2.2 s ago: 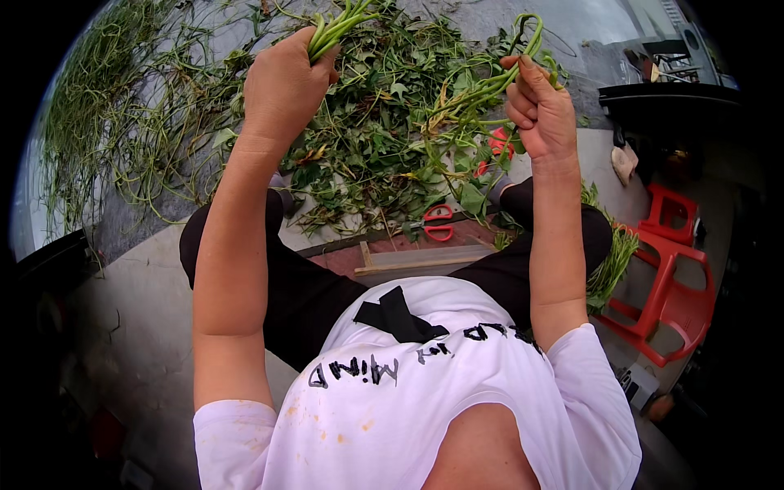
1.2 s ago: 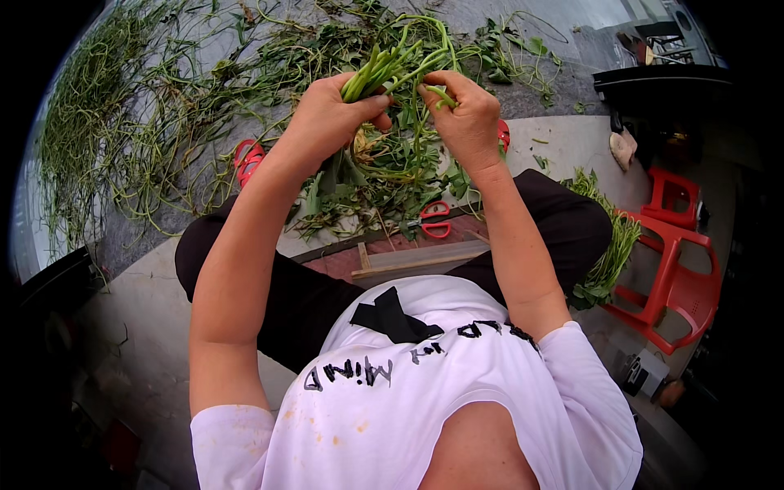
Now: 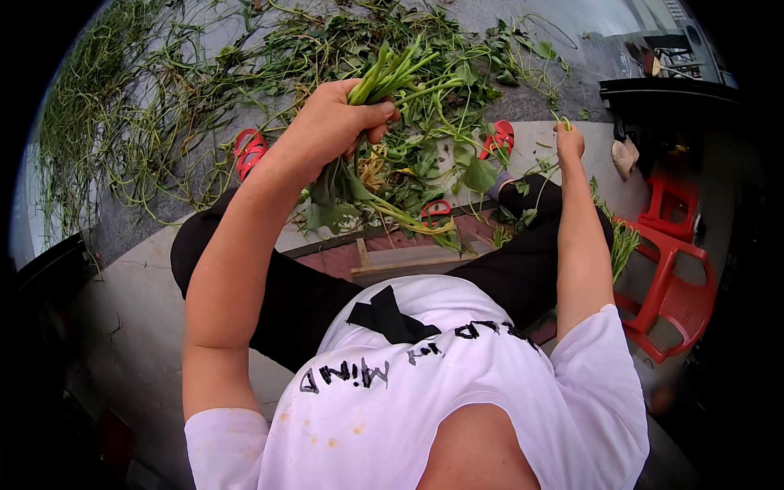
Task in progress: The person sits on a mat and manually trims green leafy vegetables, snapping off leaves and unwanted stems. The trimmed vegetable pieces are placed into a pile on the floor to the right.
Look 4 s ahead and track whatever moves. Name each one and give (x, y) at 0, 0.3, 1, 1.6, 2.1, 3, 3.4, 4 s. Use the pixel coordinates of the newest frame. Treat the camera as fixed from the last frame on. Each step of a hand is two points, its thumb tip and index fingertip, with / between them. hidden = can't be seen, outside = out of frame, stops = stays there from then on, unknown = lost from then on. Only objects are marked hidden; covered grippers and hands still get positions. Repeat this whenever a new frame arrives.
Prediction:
large bunch of leafy green stems: (365, 98) (358, 92) (362, 94) (349, 88) (359, 90) (350, 86) (354, 84) (391, 107)
small bunch of leafy green stalks: (557, 141) (504, 102) (516, 125) (429, 151) (422, 162) (416, 136) (451, 119) (452, 117)
left hand: (395, 108)/(396, 114) (392, 88)/(393, 97) (392, 95)/(394, 102) (386, 70)/(388, 72) (390, 86)/(387, 88) (385, 73)/(387, 78) (394, 76)/(386, 86) (415, 117)/(403, 127)
right hand: (552, 117)/(552, 120) (499, 78)/(481, 79) (513, 110)/(514, 115) (406, 153)/(401, 152) (400, 170)/(393, 165) (394, 122)/(386, 117) (434, 92)/(425, 99) (448, 106)/(457, 105)

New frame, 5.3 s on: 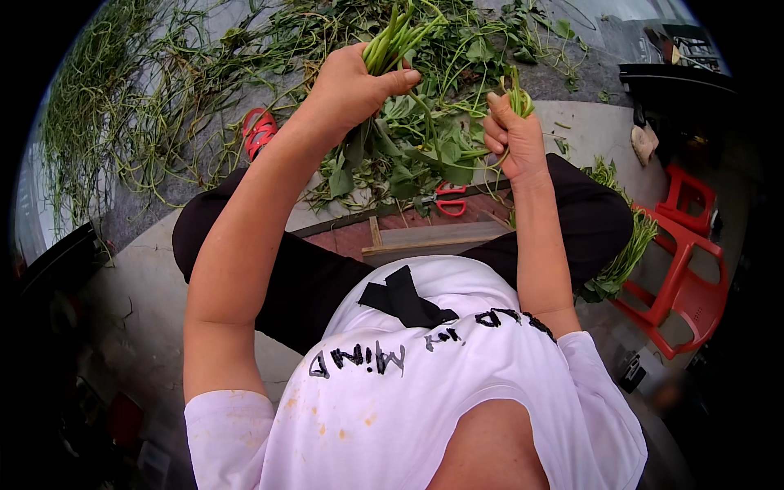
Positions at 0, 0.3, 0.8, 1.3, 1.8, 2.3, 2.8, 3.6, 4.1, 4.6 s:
large bunch of leafy green stems: (380, 64) (373, 61) (380, 64) (173, 48) (384, 59) (408, 86) (414, 79) (371, 45) (411, 72) (383, 66)
small bunch of leafy green stalks: (510, 115) (452, 134) (445, 124) (514, 143) (480, 85) (452, 73) hidden hidden hidden hidden
left hand: (419, 75)/(405, 70) (414, 66)/(402, 64) (421, 74)/(408, 73) outside/(203, 5) (408, 49)/(411, 56) (432, 67)/(438, 81) (441, 58)/(442, 72) (414, 30)/(405, 33) (451, 65)/(441, 67) (415, 39)/(414, 52)
right hand: (497, 94)/(494, 108) (437, 121)/(419, 126) (432, 114)/(438, 108) (542, 103)/(532, 104) (469, 48)/(440, 62) (437, 23)/(436, 17) (489, 62)/(461, 51) (496, 50)/(480, 51) (477, 45)/(463, 65) (512, 64)/(508, 63)

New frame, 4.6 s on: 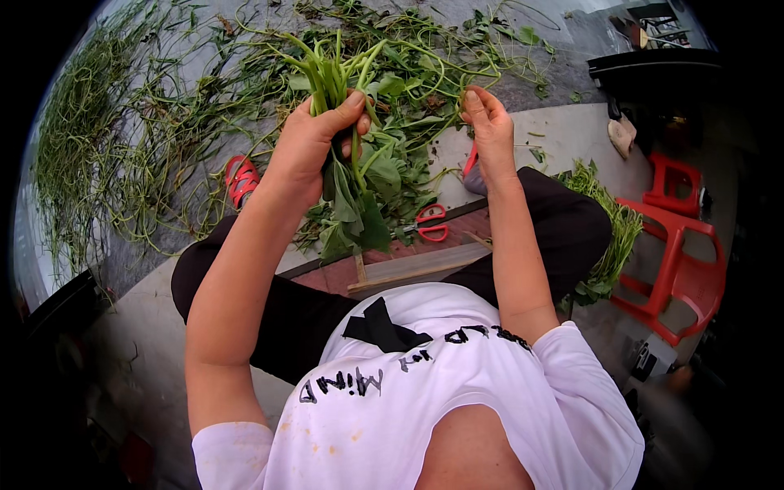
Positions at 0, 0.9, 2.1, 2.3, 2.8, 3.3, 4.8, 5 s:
large bunch of leafy green stems: (334, 125) (318, 125) (272, 126) (288, 126) (285, 135) (318, 141) (340, 142) (334, 135)
small bunch of leafy green stalks: hidden hidden (516, 146) (530, 177) (597, 166) (459, 128) (492, 129) (436, 151)
left hand: (360, 94)/(362, 105) (344, 98)/(345, 107) (283, 93)/(305, 93) (299, 90)/(310, 102) (311, 105)/(316, 114) (341, 103)/(350, 121) (369, 116)/(368, 123) (360, 102)/(366, 108)
right hand: (466, 93)/(465, 91) (438, 166)/(440, 165) (582, 137)/(555, 108) (588, 137)/(552, 107) (622, 128)/(613, 137) (447, 89)/(432, 77) (483, 102)/(484, 111) (418, 139)/(408, 146)

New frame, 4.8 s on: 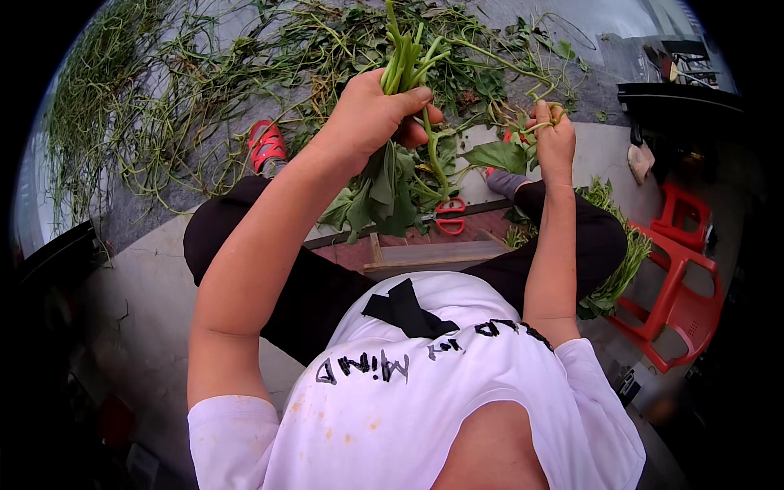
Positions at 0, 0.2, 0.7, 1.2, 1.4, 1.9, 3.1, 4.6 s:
large bunch of leafy green stems: (398, 110) (395, 102) (413, 98) (435, 129) (420, 125) (428, 115) (379, 91) (414, 126)
small bunch of leafy green stalks: (534, 130) (489, 137) (497, 137) (523, 126) (530, 131) (497, 133) (503, 132) (540, 134)
left hand: (434, 90)/(429, 98) (429, 74)/(429, 83) (442, 92)/(433, 93) (475, 134)/(458, 139) (459, 123)/(448, 125) (455, 126)/(447, 115) (427, 78)/(420, 77) (450, 118)/(440, 120)
right hand: (529, 103)/(528, 111) (474, 123)/(461, 128) (478, 116)/(478, 117) (526, 105)/(530, 110) (519, 106)/(514, 120) (464, 110)/(460, 107) (475, 119)/(472, 113) (528, 112)/(528, 113)

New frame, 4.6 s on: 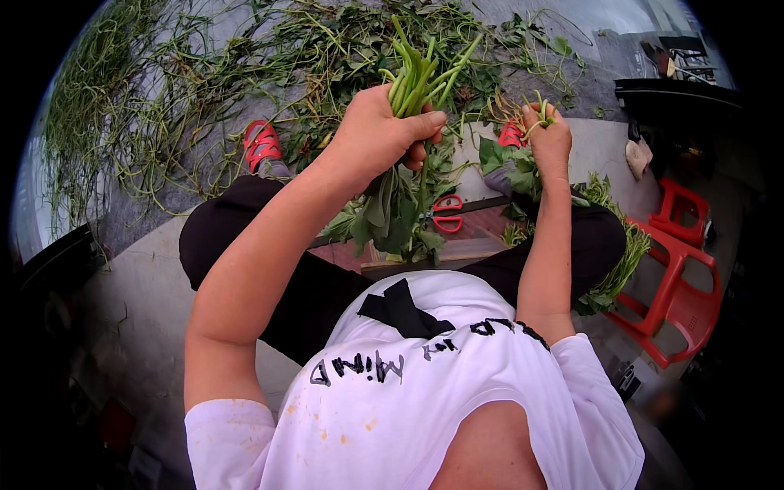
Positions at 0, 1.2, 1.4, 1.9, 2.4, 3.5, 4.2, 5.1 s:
large bunch of leafy green stems: (405, 125) (423, 119) (423, 124) (394, 106) (400, 113) (404, 109) (390, 93) (222, 55)
small bunch of leafy green stalks: (534, 130) (497, 125) (495, 122) (472, 152) (474, 129) (467, 131) (503, 139) (499, 131)
left hand: (442, 115)/(432, 118) (448, 130)/(435, 110) (448, 139)/(434, 127) (431, 99)/(423, 96) (422, 116)/(422, 111) (432, 105)/(426, 101) (419, 93)/(408, 87) (156, 18)/(173, 14)
right hand: (522, 108)/(521, 109) (472, 100)/(471, 97) (481, 87)/(489, 88) (447, 140)/(441, 143) (465, 103)/(474, 102) (447, 121)/(440, 119) (488, 124)/(479, 124) (544, 113)/(538, 119)

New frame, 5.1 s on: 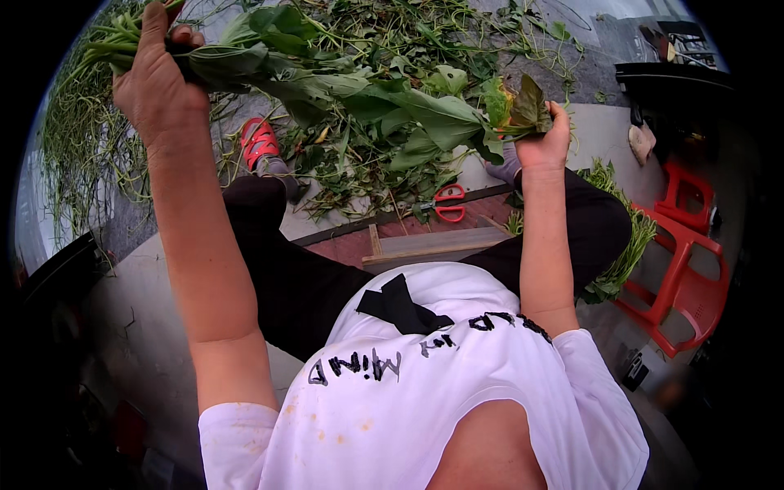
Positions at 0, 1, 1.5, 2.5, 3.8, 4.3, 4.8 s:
large bunch of leafy green stems: (196, 61) (405, 79) (436, 88) (697, 221) hidden hidden hidden
small bunch of leafy green stalks: (496, 115) (462, 75) (478, 68) hidden hidden hidden hidden
clump of loose leaves and vine scraps: hidden hidden hidden hidden (427, 124) (427, 124) (343, 26)
left hand: (125, 34)/(142, 28) (428, 57)/(434, 50) (514, 149)/(461, 24) (456, 62)/(444, 53) (388, 151)/(386, 137) (363, 172)/(366, 153) (365, 163)/(369, 145)
right hand: (543, 94)/(537, 101) (442, 39)/(432, 37) (431, 73)/(414, 33) (691, 206)/(698, 205) (558, 80)/(554, 67) (366, 132)/(387, 108) (343, 39)/(343, 22)

